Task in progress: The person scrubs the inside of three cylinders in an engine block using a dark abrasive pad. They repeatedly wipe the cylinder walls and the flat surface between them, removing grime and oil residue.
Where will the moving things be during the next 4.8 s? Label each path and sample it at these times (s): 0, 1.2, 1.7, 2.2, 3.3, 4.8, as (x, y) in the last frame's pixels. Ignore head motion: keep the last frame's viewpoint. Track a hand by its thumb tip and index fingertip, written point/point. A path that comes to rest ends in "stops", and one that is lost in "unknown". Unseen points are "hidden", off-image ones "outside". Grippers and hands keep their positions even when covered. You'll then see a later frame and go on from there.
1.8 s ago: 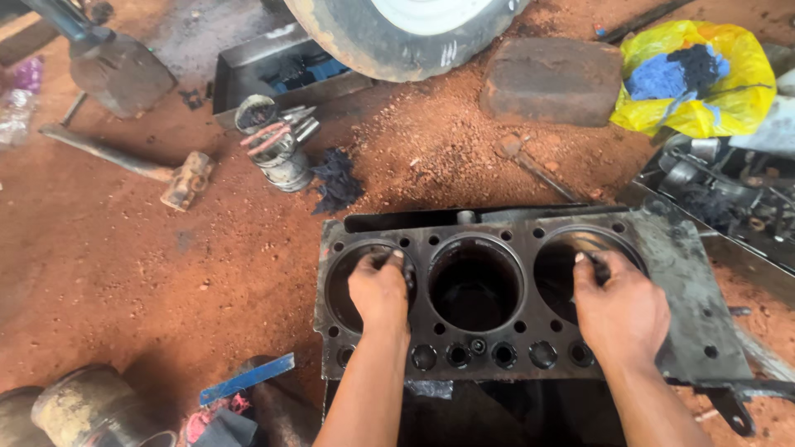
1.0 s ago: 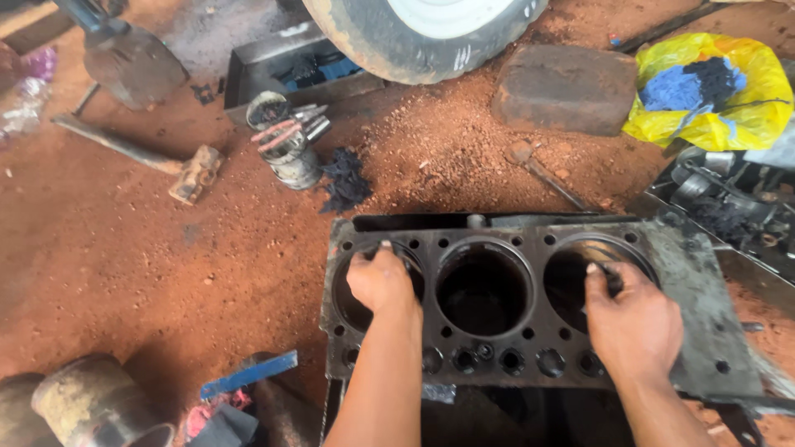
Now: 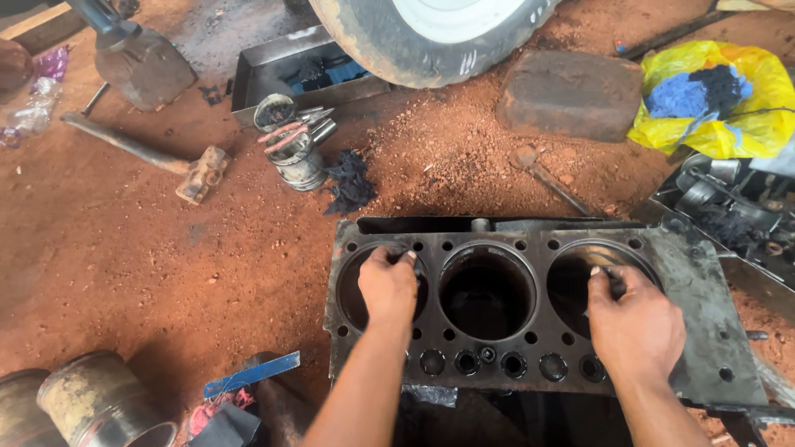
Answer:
small dark abrasive pad: (397, 255) (382, 245) (381, 305) (371, 272) (302, 245) (362, 283)
small dark abrasive pad: (614, 282) (605, 279) (629, 275) (420, 292) (366, 276) (413, 241)
left hand: (411, 253)/(406, 249) (393, 241)/(388, 244) (379, 305)/(373, 293) (364, 289)/(383, 284) (325, 260)/(320, 253) (377, 301)/(362, 283)
right hand: (595, 272)/(609, 271) (588, 274)/(602, 271) (613, 263)/(622, 259) (401, 302)/(399, 286) (401, 287)/(400, 269) (411, 271)/(410, 257)

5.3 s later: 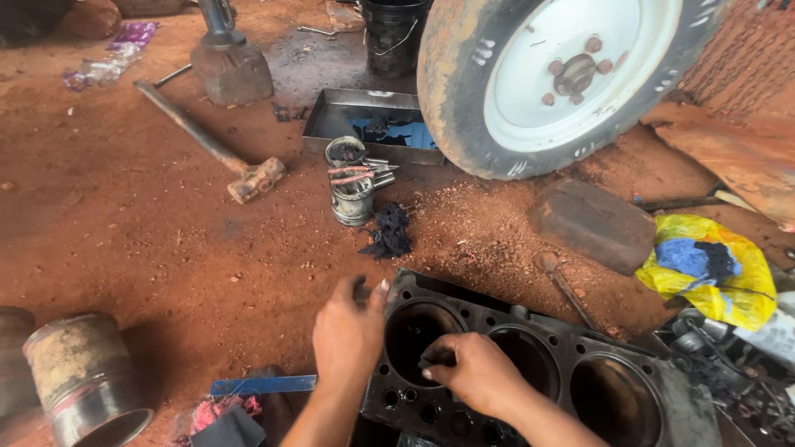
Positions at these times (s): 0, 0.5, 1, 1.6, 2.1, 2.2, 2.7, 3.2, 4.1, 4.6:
small dark abrasive pad: (434, 360) (422, 354) (422, 360) (418, 361) (417, 359) (410, 350) (408, 344) (429, 366) (401, 336) (401, 347)
left hand: (384, 282)/(361, 277) (355, 316)/(357, 344) (360, 319)/(365, 345) (364, 325)/(368, 349) (362, 325)/(365, 343) (364, 327)/(368, 345) (365, 329)/(369, 346) (363, 330)/(366, 346) (358, 329)/(362, 346) (356, 329)/(358, 344)
right hand: (427, 377)/(430, 365) (415, 374)/(420, 369) (417, 377)/(424, 371) (409, 374)/(416, 371) (408, 376)/(413, 374) (396, 365)/(403, 366) (394, 361)/(398, 363) (431, 385)/(432, 380) (388, 348)/(391, 350) (392, 354)/(394, 354)

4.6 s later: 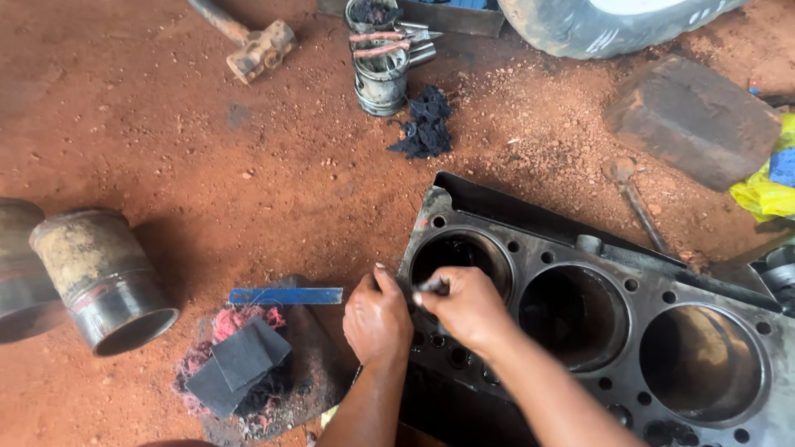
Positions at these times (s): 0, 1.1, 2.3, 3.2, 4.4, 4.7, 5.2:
small dark abrasive pad: hidden hidden hidden hidden hidden (481, 274) (480, 296)
small dark abrasive pad: (431, 287) (429, 284) (432, 283) (437, 300) (537, 255) (546, 289) (566, 316)
left hand: (379, 265)/(380, 280) (378, 264)/(381, 286) (382, 268)/(381, 281) (379, 266)/(379, 278) (378, 258)/(378, 277) (484, 277)/(469, 259) (485, 302)/(477, 285)
right hand: (419, 294)/(422, 295) (420, 304)/(425, 303) (413, 304)/(418, 301) (427, 320)/(434, 315) (515, 271)/(511, 263) (551, 292)/(547, 287) (550, 319)/(550, 318)

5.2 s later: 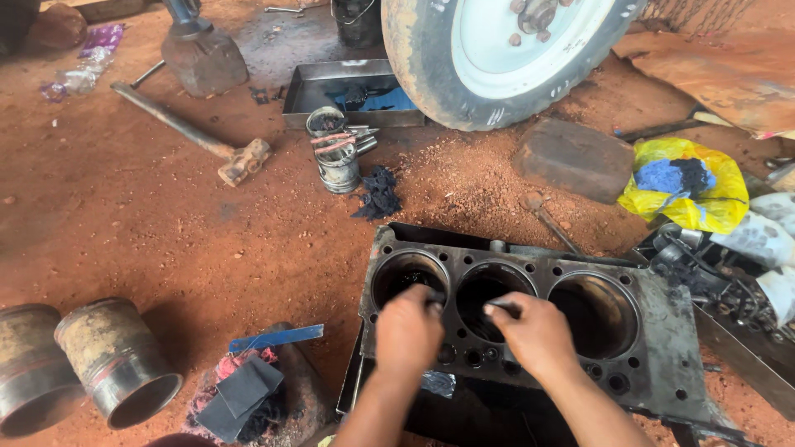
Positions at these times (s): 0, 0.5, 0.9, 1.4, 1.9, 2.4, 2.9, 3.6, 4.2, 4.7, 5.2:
small dark abrasive pad: (435, 302) (423, 314) (426, 314) (429, 312) (435, 299) (418, 263) (424, 260) (423, 262) (431, 268) stops
small dark abrasive pad: (502, 308) (549, 325) (547, 321) (546, 320) (548, 322) (548, 321) (550, 314) (554, 314) (552, 314) (547, 316) (552, 309)
left hand: (439, 305)/(432, 295) (433, 317)/(424, 312) (427, 323)/(425, 314) (430, 321)/(429, 316) (448, 305)/(441, 302) (431, 261)/(428, 259) (437, 257)/(428, 262) (436, 255)/(433, 259) (423, 258)/(425, 253) (437, 265)/(433, 264) (435, 258)/(428, 260)
right hand: (490, 311)/(493, 313) (542, 319)/(548, 313) (539, 314)/(548, 315) (541, 314)/(553, 315) (544, 314)/(556, 318) (540, 315)/(554, 316) (540, 316)/(555, 316) (544, 312)/(562, 309) (538, 311)/(557, 310) stops

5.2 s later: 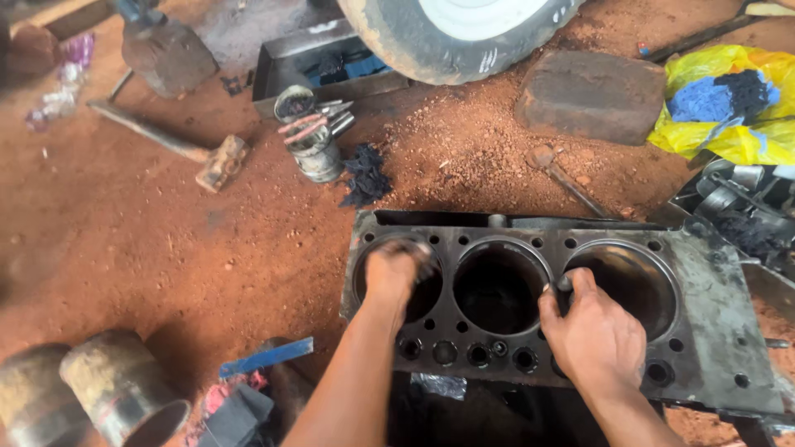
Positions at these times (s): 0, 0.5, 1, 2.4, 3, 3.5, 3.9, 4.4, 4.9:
small dark abrasive pad: (422, 261) (427, 275) (424, 277) (424, 297) (430, 282) (429, 295) (428, 294) (415, 267) (345, 320)
left hand: (420, 245)/(414, 248) (439, 266)/(435, 261) (437, 273)/(429, 274) (436, 300)/(430, 297) (438, 276)/(433, 278) (436, 294)/(430, 291) (437, 290)/(428, 286) (419, 258)/(414, 253) (334, 311)/(349, 313)
right hand: (543, 290)/(570, 285) (543, 293)/(569, 286) (541, 294)/(568, 291) (537, 297)/(568, 292) (542, 295)/(572, 292) (543, 296)/(573, 295) (540, 296)/(571, 297) (537, 295)/(568, 292) (527, 277)/(547, 281)

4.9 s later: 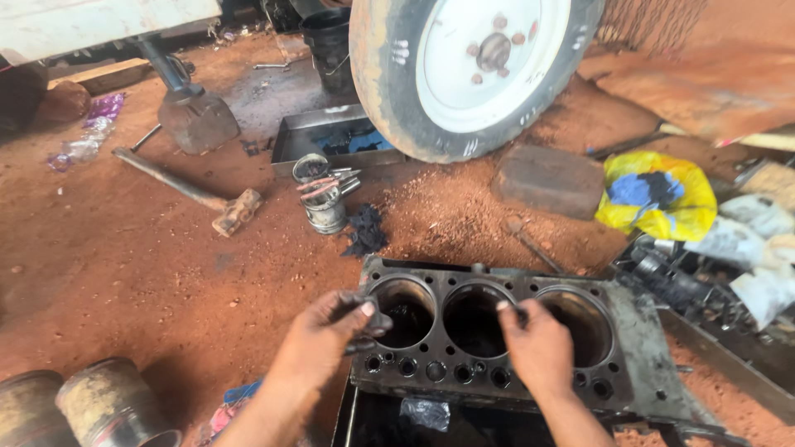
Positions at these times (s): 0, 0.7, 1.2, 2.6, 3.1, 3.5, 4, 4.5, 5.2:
small dark abrasive pad: (371, 318) (411, 300) (418, 308) (336, 289) (324, 323) (329, 331) stops
small dark abrasive pad: (519, 314) (440, 303) (452, 294) (495, 305) (468, 327) (451, 341) (454, 344) (456, 343) (446, 317)
left hand: (366, 309)/(375, 313) (423, 297)/(426, 299) (427, 323)/(426, 297) (339, 286)/(338, 289) (323, 325)/(322, 323) (326, 331)/(325, 329) stops
right hand: (502, 305)/(516, 311) (432, 324)/(433, 303) (443, 304)/(446, 304) (487, 311)/(485, 308) (454, 337)/(457, 331) (441, 349)/(446, 347) (440, 353)/(446, 357) (442, 351)/(449, 354) (433, 322)/(439, 325)

